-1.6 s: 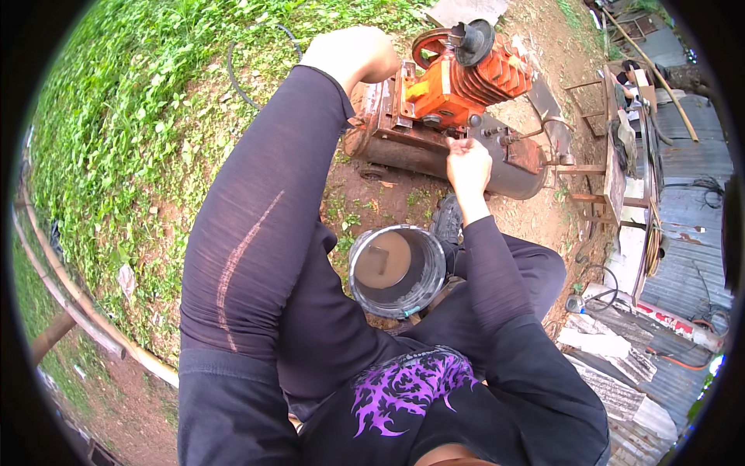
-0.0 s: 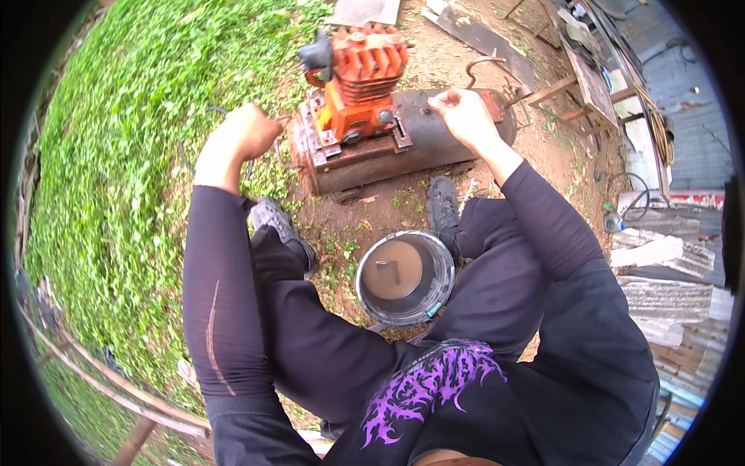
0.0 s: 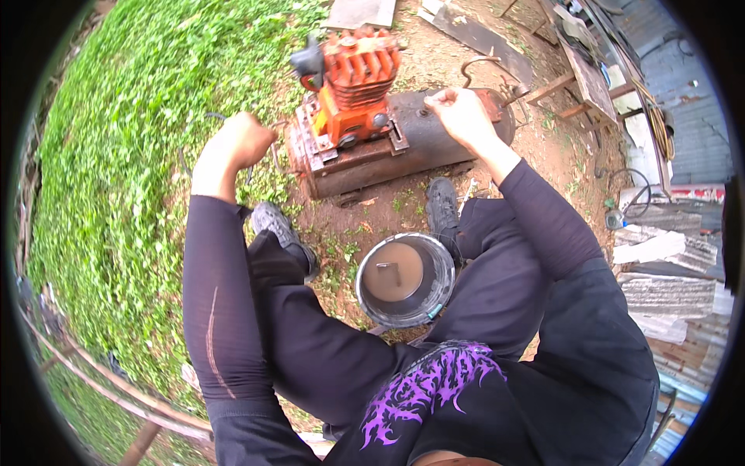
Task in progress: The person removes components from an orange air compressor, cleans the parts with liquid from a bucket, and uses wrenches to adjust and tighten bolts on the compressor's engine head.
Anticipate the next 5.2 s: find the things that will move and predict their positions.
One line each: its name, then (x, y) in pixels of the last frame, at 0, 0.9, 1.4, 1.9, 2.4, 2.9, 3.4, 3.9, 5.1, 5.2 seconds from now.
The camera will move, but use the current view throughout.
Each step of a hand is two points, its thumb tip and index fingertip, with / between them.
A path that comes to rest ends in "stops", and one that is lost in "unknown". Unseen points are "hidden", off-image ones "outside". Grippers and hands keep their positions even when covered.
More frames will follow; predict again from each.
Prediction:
thin metal scraping tool: (426, 105) (387, 111) (388, 120) (388, 113) (378, 112) (374, 112) hidden hidden (380, 116) (379, 112)
left hand: (274, 136)/(257, 135) (280, 34)/(286, 42) (278, 37)/(288, 41) (269, 40)/(279, 42) (266, 41)/(275, 43) (269, 41)/(277, 43) (270, 40)/(277, 43) (269, 42)/(278, 43) (258, 53)/(263, 52) (259, 52)/(264, 51)
right hand: (430, 105)/(437, 112) (393, 112)/(396, 118) (396, 120)/(397, 118) (399, 122)/(394, 116) (390, 122)/(388, 115) (389, 120)/(387, 113) (394, 115)/(389, 108) (396, 117)/(390, 110) (386, 123)/(385, 125) (386, 118)/(383, 120)

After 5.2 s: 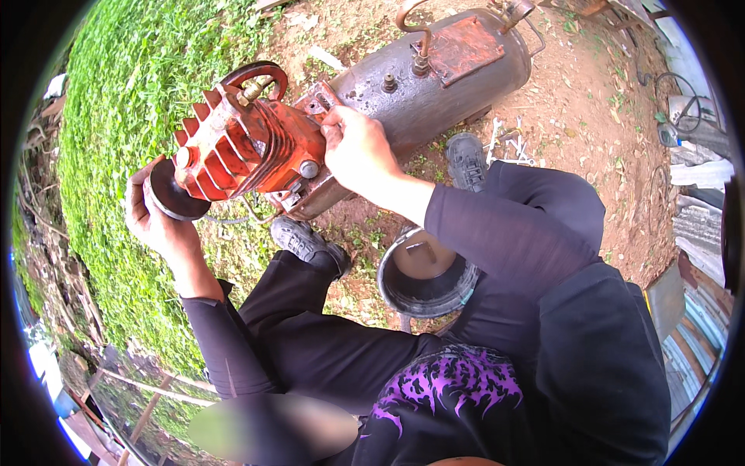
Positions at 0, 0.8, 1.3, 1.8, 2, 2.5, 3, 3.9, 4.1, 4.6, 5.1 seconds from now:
thin metal scraping tool: (320, 125) (329, 129) (325, 130) (318, 131) (325, 130) (315, 131) (324, 129) (332, 134) (329, 132) (320, 129) (331, 132)
right hand: (330, 129)/(331, 131) (335, 132)/(336, 139) (335, 141)/(334, 144) (332, 145)/(332, 148) (336, 143)/(337, 147) (334, 145)/(333, 149) (334, 140)/(335, 145) (331, 139)/(334, 149) (337, 143)/(340, 147) (331, 140)/(331, 142) (339, 140)/(339, 143)

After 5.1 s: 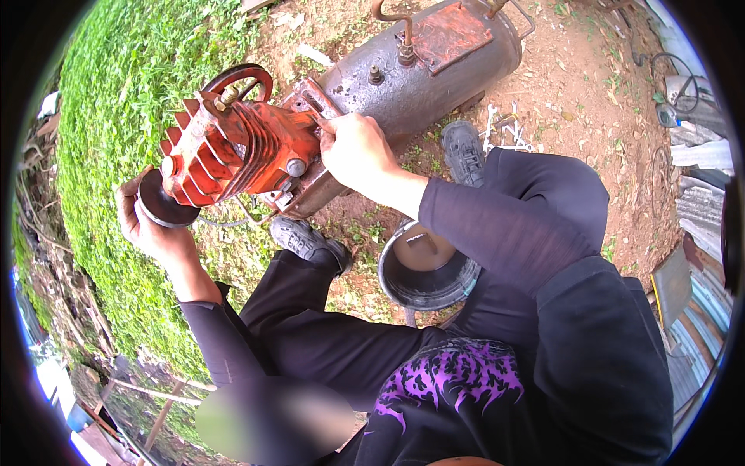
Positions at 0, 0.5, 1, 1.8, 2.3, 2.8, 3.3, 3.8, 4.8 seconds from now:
thin metal scraping tool: (319, 127) (321, 127) (321, 131) (319, 132) (319, 131) (308, 132) (314, 127) (319, 130) (301, 128)
right hand: (328, 134)/(328, 137) (330, 135)/(330, 142) (330, 140)/(331, 146) (327, 144)/(332, 149) (328, 144)/(329, 149) (317, 148)/(326, 159) (327, 142)/(330, 148) (330, 139)/(333, 143) (317, 147)/(316, 148)

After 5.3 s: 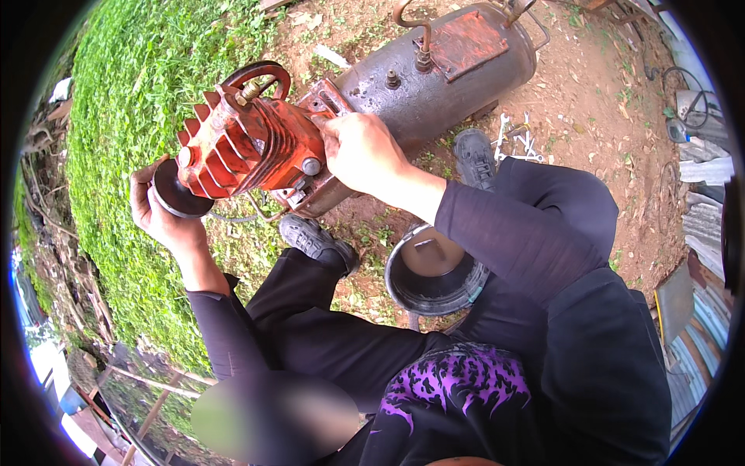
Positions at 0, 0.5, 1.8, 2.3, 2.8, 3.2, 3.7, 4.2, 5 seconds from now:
thin metal scraping tool: (318, 125) (327, 130) (337, 142) (331, 136) (336, 111) (339, 109) (331, 103) (339, 101) (336, 94)
right hand: (331, 140)/(329, 141) (342, 146)/(341, 150) (345, 154)/(345, 154) (335, 148)/(339, 163) (349, 120)/(349, 116) (361, 117)/(349, 108) (346, 118)/(348, 113) (353, 108)/(353, 103) (350, 92)/(350, 93)

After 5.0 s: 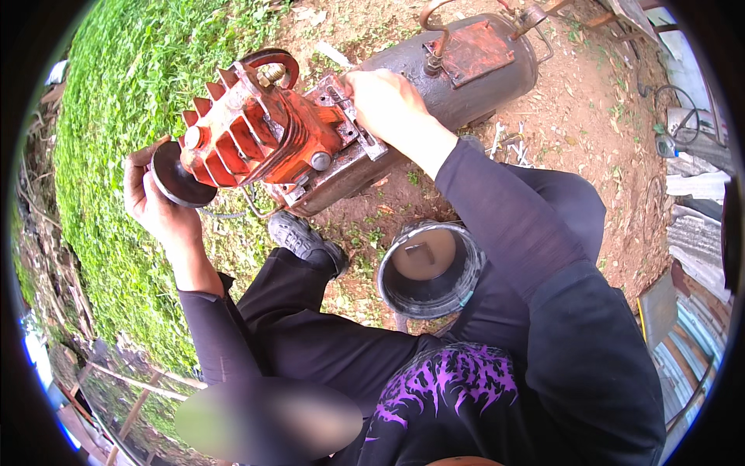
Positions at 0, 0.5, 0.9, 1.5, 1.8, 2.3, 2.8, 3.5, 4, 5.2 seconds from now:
thin metal scraping tool: (343, 90) (329, 89) (328, 79) (329, 84) (330, 87) (331, 92) (338, 89) (325, 88) (332, 93) (338, 95)
right hand: (358, 89)/(358, 90) (346, 93)/(342, 90) (342, 89)/(337, 86) (338, 95)/(330, 91) (337, 95)/(332, 93) (346, 101)/(342, 96) (353, 103)/(347, 94) (344, 91)/(338, 86) (349, 93)/(342, 88) (351, 104)/(350, 104)

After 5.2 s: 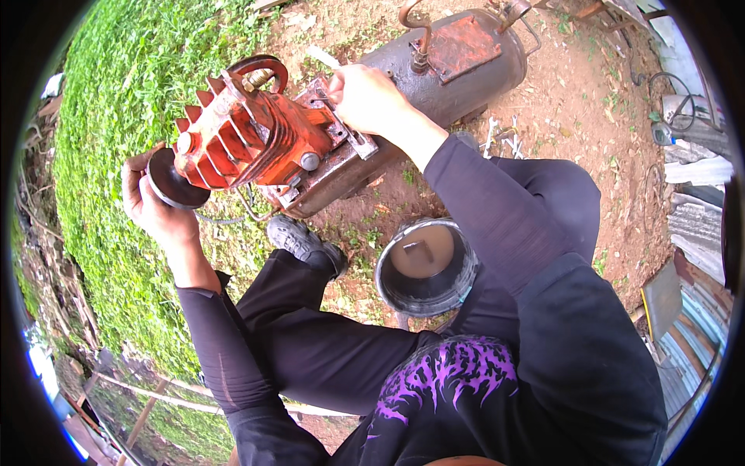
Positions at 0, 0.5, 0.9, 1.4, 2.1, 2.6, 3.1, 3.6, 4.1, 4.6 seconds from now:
thin metal scraping tool: (328, 96) (327, 106) (338, 110) (339, 84) (350, 109) (342, 104) (322, 101) (373, 142) (367, 173) (385, 174)
left hand: (144, 171)/(155, 154) (145, 168)/(154, 150) (147, 168)/(157, 149) (145, 167)/(155, 148) (151, 146)/(161, 130) (148, 165)/(152, 144) (150, 173)/(153, 152) (199, 191)/(182, 166) (275, 164)/(257, 153) (246, 157)/(242, 140)
right hand: (341, 104)/(341, 103) (340, 112)/(339, 107) (351, 121)/(346, 112) (350, 95)/(344, 89) (358, 106)/(360, 100) (354, 109)/(352, 100) (340, 104)/(332, 93) (380, 146)/(385, 141) (382, 172)/(384, 165) (399, 168)/(405, 163)

